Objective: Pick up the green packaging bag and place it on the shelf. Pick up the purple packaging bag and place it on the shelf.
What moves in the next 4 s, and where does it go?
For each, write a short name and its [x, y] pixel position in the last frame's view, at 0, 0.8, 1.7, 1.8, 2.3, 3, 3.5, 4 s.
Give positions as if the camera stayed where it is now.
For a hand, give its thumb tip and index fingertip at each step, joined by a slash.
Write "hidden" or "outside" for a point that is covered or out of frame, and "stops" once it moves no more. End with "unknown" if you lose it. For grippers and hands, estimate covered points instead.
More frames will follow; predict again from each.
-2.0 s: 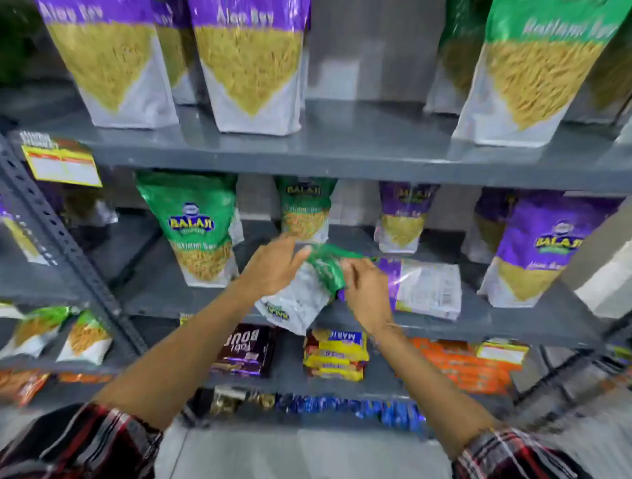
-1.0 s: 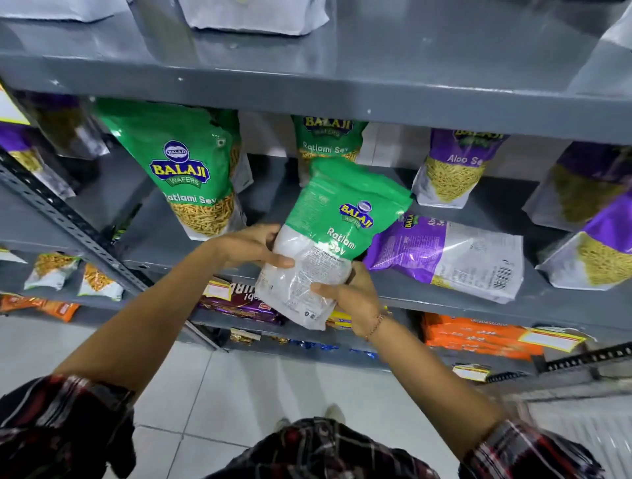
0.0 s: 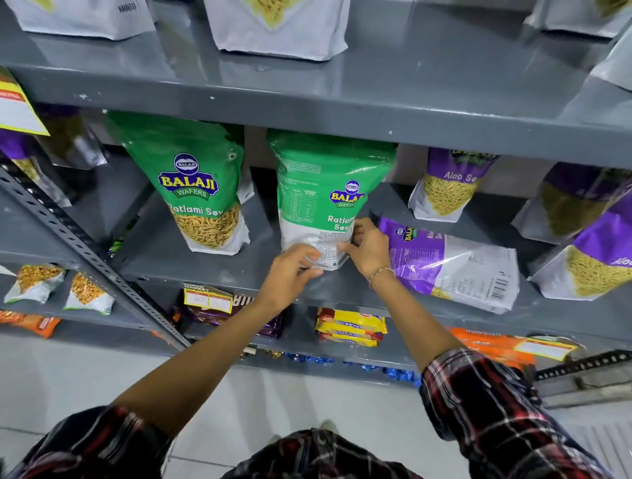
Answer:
green Balaji Ratlami Sev bag: [324, 201] [320, 214] [314, 211] stops
purple Balaji Aloo Sev bag: [446, 265] [446, 265] [446, 265] [436, 263] [431, 263] [481, 218] [480, 221] [486, 224]
left hand: [319, 271]/[315, 256] [288, 260]/[287, 246] [333, 296]/[333, 305] [375, 304]/[372, 310] [445, 287]/[435, 287] [463, 234]/[447, 227] [478, 272]/[471, 268] [474, 266]/[448, 249]
right hand: [340, 248]/[349, 230] [345, 242]/[356, 224] [438, 238]/[440, 224] [465, 239]/[467, 228] [477, 256]/[483, 267] [483, 262]/[503, 242] [479, 271]/[490, 254] [464, 292]/[456, 278]

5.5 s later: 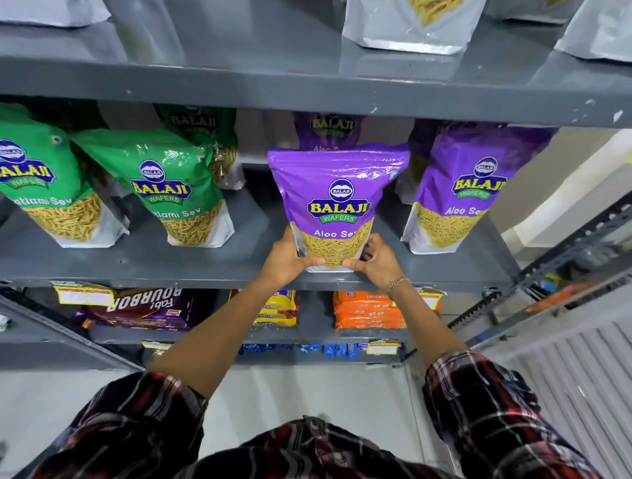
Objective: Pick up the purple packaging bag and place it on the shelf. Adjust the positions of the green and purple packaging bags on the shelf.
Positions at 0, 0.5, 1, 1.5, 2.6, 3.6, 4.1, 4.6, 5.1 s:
green Balaji Ratlami Sev bag: [166, 190] [166, 190] [166, 190] [166, 190] [166, 190] [171, 190] [163, 216] [158, 223] [154, 222]
purple Balaji Aloo Sev bag: [471, 189] [471, 189] [471, 189] [461, 191] [462, 235] stops
left hand: [326, 259]/[305, 228] [325, 270]/[297, 234] [410, 290]/[404, 296] [445, 234]/[412, 214] [374, 290]/[371, 294] [178, 244]/[171, 217] [174, 268]/[163, 241] [164, 279]/[153, 249] [58, 241]/[20, 223]
right hand: [341, 263]/[356, 244] [342, 273]/[357, 252] [476, 252]/[480, 257] [461, 244]/[465, 218] [402, 308]/[405, 311] [199, 237]/[223, 209] [194, 261]/[217, 232] [197, 271]/[221, 250] [79, 252]/[101, 228]

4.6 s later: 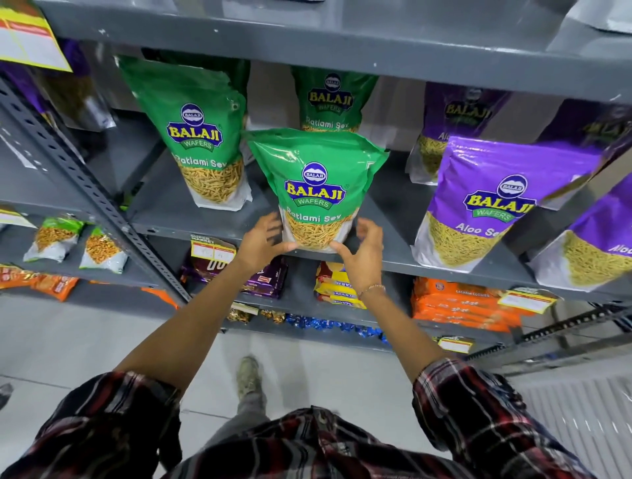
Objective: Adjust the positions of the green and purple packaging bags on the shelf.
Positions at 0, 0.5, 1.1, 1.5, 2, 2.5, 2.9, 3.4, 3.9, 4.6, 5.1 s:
purple Balaji Aloo Sev bag: [494, 204] [494, 204] [494, 204] [494, 204] [494, 204] [494, 204] [494, 204] [494, 204] [494, 204] [479, 205] [478, 204]
green Balaji Ratlami Sev bag: [196, 136] [196, 136] [192, 154] [193, 161] [175, 157] [196, 159] [191, 171] stops
left hand: [295, 245]/[281, 217] [201, 199]/[172, 180] [185, 203]/[180, 178] [178, 210]/[174, 185] [185, 227]/[172, 188] [192, 223]/[181, 198] [221, 248]/[214, 247] [313, 244]/[301, 216] [294, 245]/[272, 233] [476, 277]/[431, 213] [465, 268]/[428, 217]
right hand: [332, 242]/[353, 225] [227, 212]/[242, 192] [207, 204]/[230, 185] [200, 213]/[224, 194] [173, 144]/[190, 99] [197, 107]/[207, 92] [255, 113]/[272, 93] [289, 120]/[297, 114] [318, 119]/[333, 100] [526, 171]/[527, 146] [524, 154]/[520, 139]

